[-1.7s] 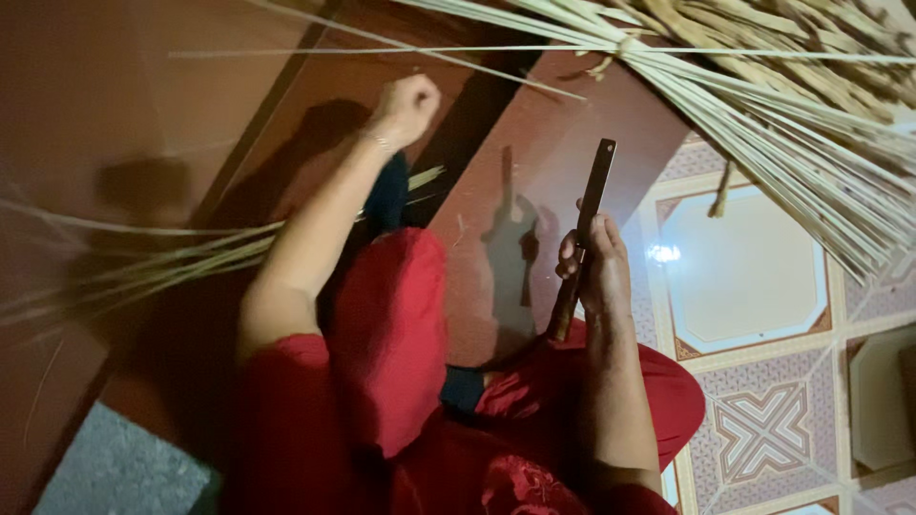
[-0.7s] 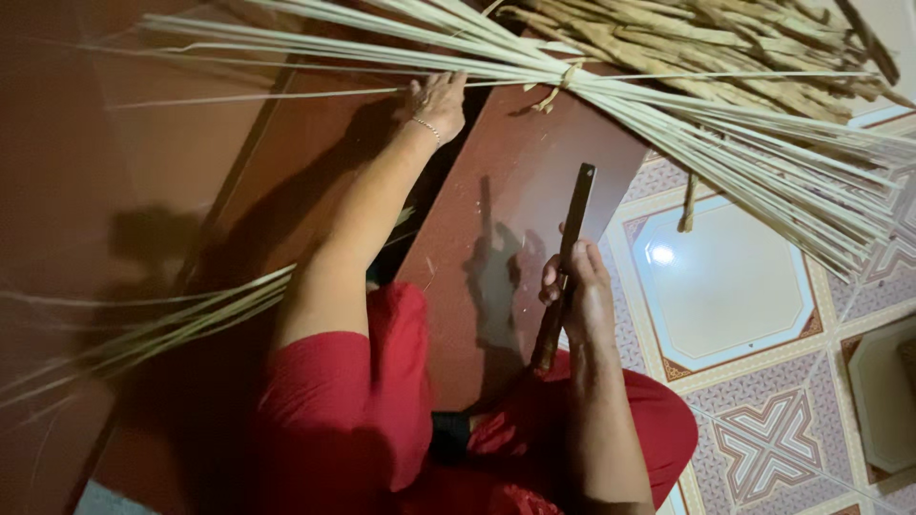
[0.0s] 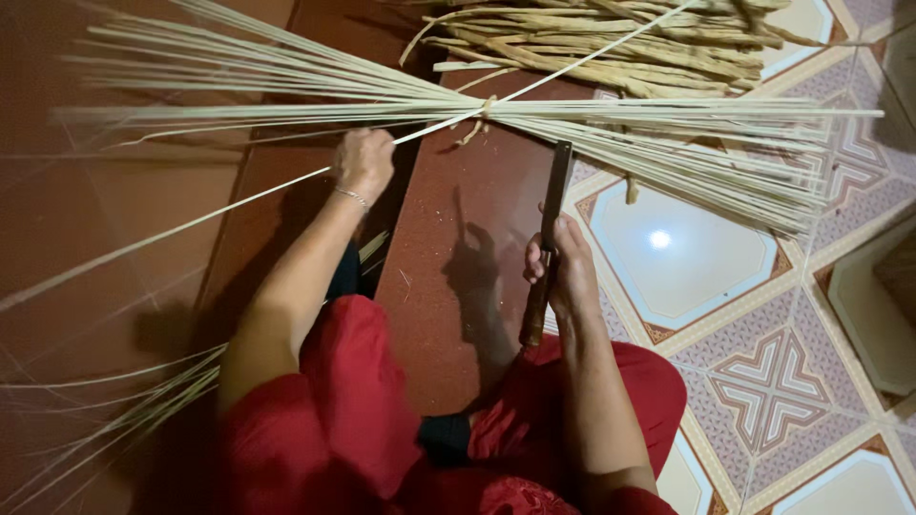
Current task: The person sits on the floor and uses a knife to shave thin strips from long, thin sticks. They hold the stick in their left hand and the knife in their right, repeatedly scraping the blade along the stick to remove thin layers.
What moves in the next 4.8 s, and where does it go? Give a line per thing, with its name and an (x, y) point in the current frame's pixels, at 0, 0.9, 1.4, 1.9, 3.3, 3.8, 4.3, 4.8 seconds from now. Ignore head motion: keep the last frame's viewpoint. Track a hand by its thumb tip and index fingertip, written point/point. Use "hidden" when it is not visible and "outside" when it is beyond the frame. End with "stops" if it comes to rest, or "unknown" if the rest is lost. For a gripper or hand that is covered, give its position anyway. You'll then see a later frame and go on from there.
wooden-handled knife: (548, 240) (550, 229) (560, 232) (610, 252) (592, 300) (590, 299) (583, 297) (583, 295)
long thin pale stick: (372, 152) (386, 139) (377, 134) (340, 211) (343, 258) stops
left hand: (388, 143)/(391, 146) (391, 144)/(392, 143) (397, 124)/(383, 130) (515, 208)/(510, 206) (546, 265)/(541, 257) (548, 267)/(539, 261) (546, 269)/(538, 265) (551, 274)/(543, 270)
right hand: (562, 218)/(541, 210) (563, 208)/(541, 203) (575, 210)/(550, 195) (640, 253)/(600, 202) (626, 300)/(557, 254) (625, 302)/(557, 256) (614, 301)/(561, 272) (612, 298)/(567, 270)

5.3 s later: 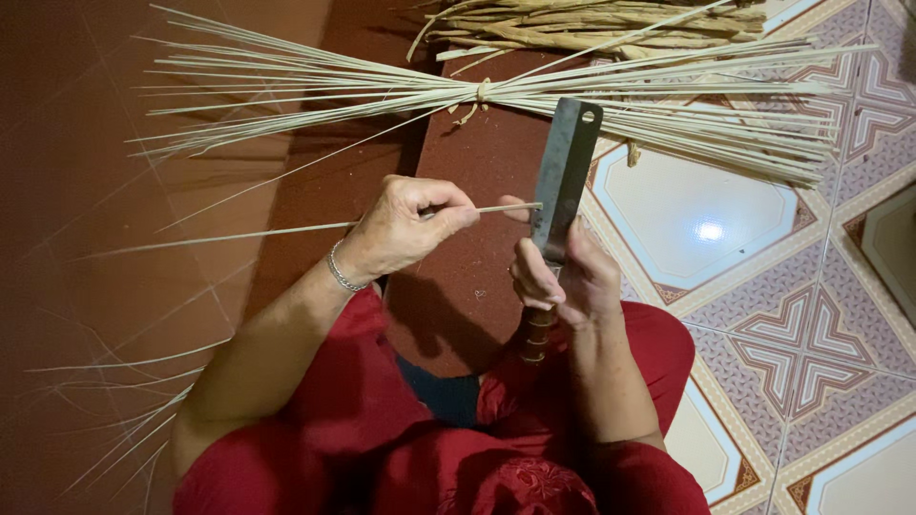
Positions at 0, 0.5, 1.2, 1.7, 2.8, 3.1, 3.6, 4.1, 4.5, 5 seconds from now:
wooden-handled knife: (554, 229) (526, 233) (557, 233) (523, 237) (527, 226) (506, 235) (502, 231) (524, 220) (546, 214) (637, 206)
long thin pale stick: (315, 227) (327, 237) (351, 241) (381, 242) (416, 224) (453, 214) (476, 208) (479, 205) (477, 194) (471, 198)
left hand: (473, 215)/(473, 221) (485, 221)/(482, 227) (473, 220)/(469, 225) (485, 218)/(484, 219) (467, 214)/(464, 218) (518, 216)/(507, 190) (510, 196)/(500, 190) (471, 181)/(475, 161) (473, 197)/(468, 196) (470, 199)/(474, 199)
right hand: (584, 218)/(507, 200) (552, 227)/(497, 205) (582, 215)/(517, 196) (552, 224)/(515, 217) (552, 214)/(499, 203) (519, 216)/(498, 213) (517, 209)/(494, 212) (541, 195)/(514, 193) (574, 194)/(526, 180) (682, 194)/(635, 154)

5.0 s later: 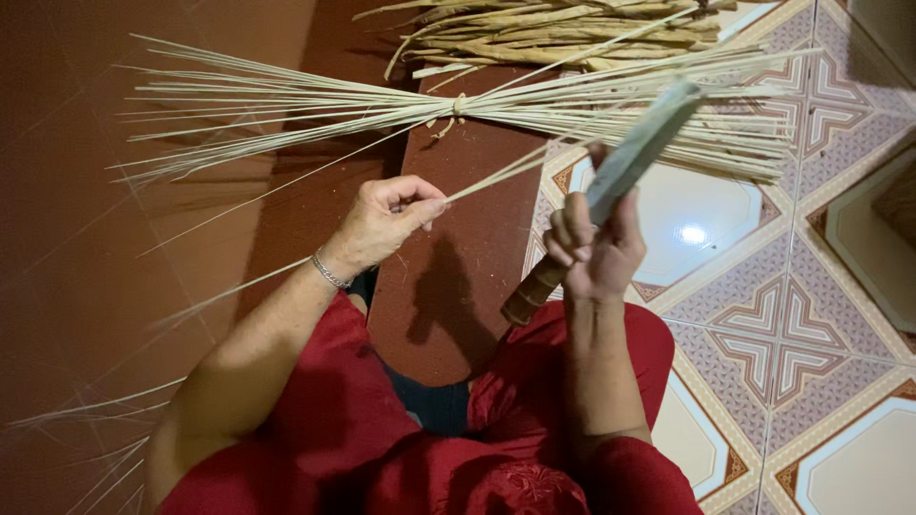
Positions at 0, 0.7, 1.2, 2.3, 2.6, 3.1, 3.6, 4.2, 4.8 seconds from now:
wooden-handled knife: (601, 200) (553, 210) (643, 201) (534, 216) (530, 219) (537, 214) (530, 229) (535, 205) (564, 201)
long thin pale stick: (441, 205) (465, 204) (471, 203) (505, 195) (507, 194) (510, 193) (494, 203) (504, 187) (494, 194)
left hand: (440, 206)/(445, 206) (459, 208)/(465, 214) (442, 216)/(445, 220) (472, 211)/(470, 218) (477, 213)/(472, 218) (487, 206)/(485, 201) (583, 188)/(560, 174) (494, 151)/(502, 161) (410, 144)/(421, 152)
right hand: (642, 186)/(594, 151) (577, 186)/(530, 173) (689, 185)/(648, 143) (554, 197)/(513, 188) (550, 194)/(505, 193) (552, 191)/(530, 198) (535, 203)/(522, 216) (547, 183)/(528, 195) (583, 175)/(564, 185)

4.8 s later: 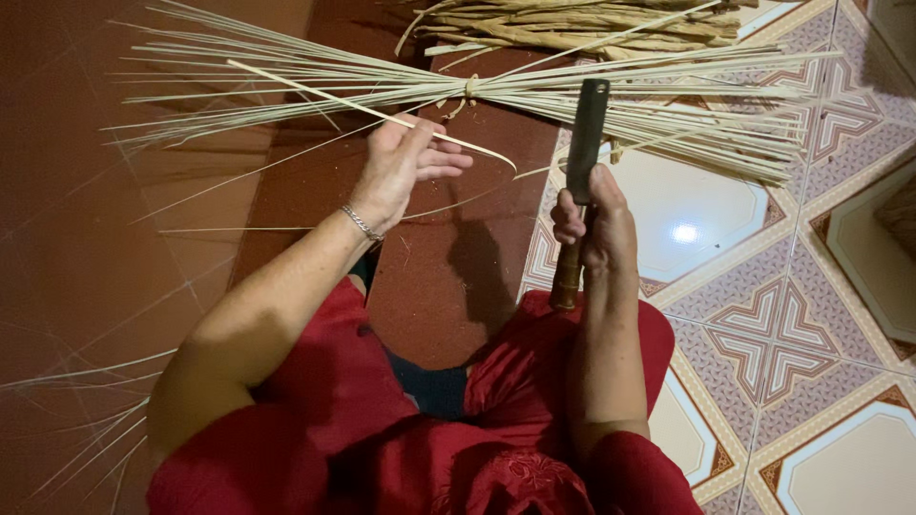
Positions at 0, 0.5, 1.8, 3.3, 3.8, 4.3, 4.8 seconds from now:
wooden-handled knife: (578, 190) (611, 184) (510, 209) (521, 199) (546, 198) (502, 374) (521, 346)
long thin pale stick: (508, 177) (495, 167) (517, 173) (502, 173) (523, 169) (434, 362) (276, 264)
left hand: (426, 118)/(437, 128) (347, 95)/(363, 103) (367, 78)/(392, 86) (462, 129)/(474, 139) (492, 167)/(494, 167) (396, 331)/(404, 318) (295, 396)/(307, 405)
right hand: (600, 164)/(579, 174) (639, 157)/(602, 161) (518, 180)/(504, 187) (528, 168)/(514, 184) (570, 178)/(519, 167) (540, 385)/(475, 368) (507, 440)/(456, 421)

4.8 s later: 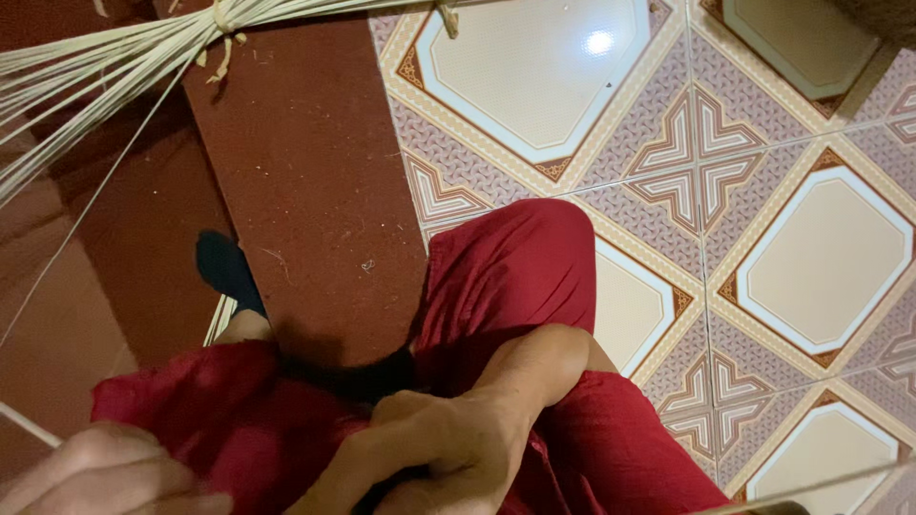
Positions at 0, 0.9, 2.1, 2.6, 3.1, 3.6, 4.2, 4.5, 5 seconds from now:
wooden-handled knife: (364, 386) (377, 313) (468, 125) (461, 86) (326, 212) (347, 198) (371, 141) (382, 125) (395, 105)
long thin pale stick: (36, 429) (282, 379) (307, 238) (260, 217) (297, 211) (326, 197) (286, 184) (295, 174) (285, 170)
left hand: (204, 504)/(228, 499) (285, 369)/(243, 376) (207, 262)/(190, 269) (245, 227)/(225, 235) (286, 213)/(261, 231) (284, 228)/(268, 238) (275, 194)/(265, 203) (286, 188)/(269, 208) (272, 181)/(256, 197)
right hand: (385, 500)/(319, 511) (433, 326)/(378, 353) (506, 107)/(435, 117) (492, 56)/(434, 69) (342, 201)/(305, 210) (362, 182)/(332, 200) (381, 115)/(338, 125) (386, 99)/(345, 108) (402, 68)/(375, 86)

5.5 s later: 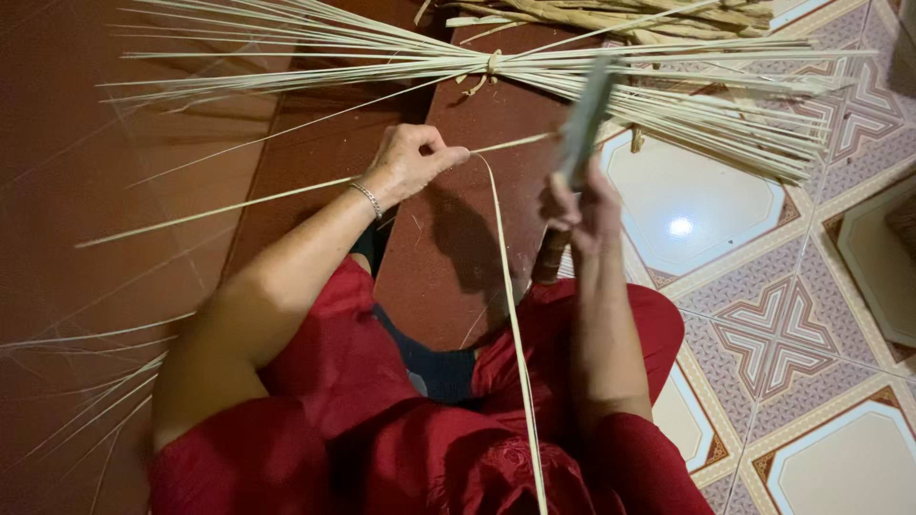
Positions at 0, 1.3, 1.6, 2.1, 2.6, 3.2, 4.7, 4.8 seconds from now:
wooden-handled knife: (575, 167) (526, 179) (527, 186) (538, 187) (542, 184) (517, 202) (575, 177) (573, 170)
long thin pale stick: (472, 152) (484, 167) (485, 174) (484, 177) (486, 171) (503, 170) (557, 139) (555, 132)
left hand: (463, 157)/(441, 168) (470, 169)/(459, 176) (476, 179)/(460, 183) (468, 184)/(465, 184) (465, 178)/(461, 182) (491, 173)/(486, 179) unknown
right hand: (595, 152)/(551, 136) (540, 161)/(516, 159) (538, 164)/(516, 164) (545, 156)/(531, 164) (558, 158)/(531, 162) (531, 178)/(505, 179) (598, 162)/(565, 142) (597, 157)/(563, 135)

